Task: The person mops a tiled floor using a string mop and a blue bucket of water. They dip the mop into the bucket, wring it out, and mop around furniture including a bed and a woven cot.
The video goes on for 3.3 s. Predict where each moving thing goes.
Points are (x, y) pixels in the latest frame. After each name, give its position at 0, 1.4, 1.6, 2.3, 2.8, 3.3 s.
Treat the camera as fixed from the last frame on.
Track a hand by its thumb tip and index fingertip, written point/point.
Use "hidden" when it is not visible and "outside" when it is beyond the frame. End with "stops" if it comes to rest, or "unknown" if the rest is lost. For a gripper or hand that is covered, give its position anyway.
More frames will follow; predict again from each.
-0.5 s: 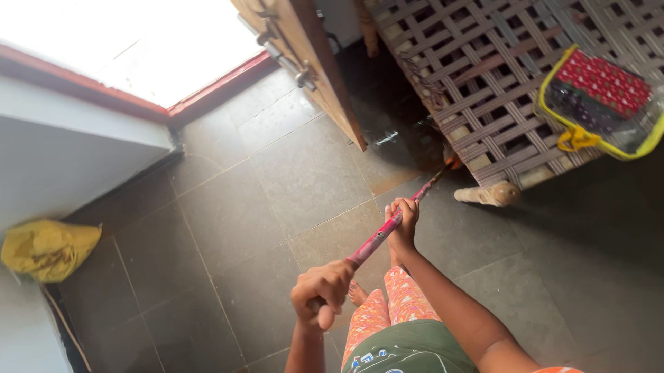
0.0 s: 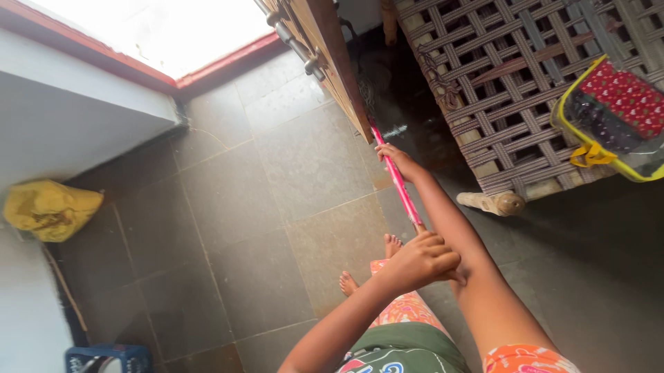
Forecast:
string mop with pink handle: (394, 174) (278, 214) (270, 218) outside (358, 346) (338, 341)
left hand: (463, 285)/(447, 267) (280, 327)/(264, 321) (262, 329)/(248, 332) outside outside outside
right hand: (386, 161)/(384, 159) (297, 206)/(295, 201) (283, 219)/(290, 212) (354, 328)/(361, 341) (359, 303)/(372, 304) (325, 292)/(330, 289)

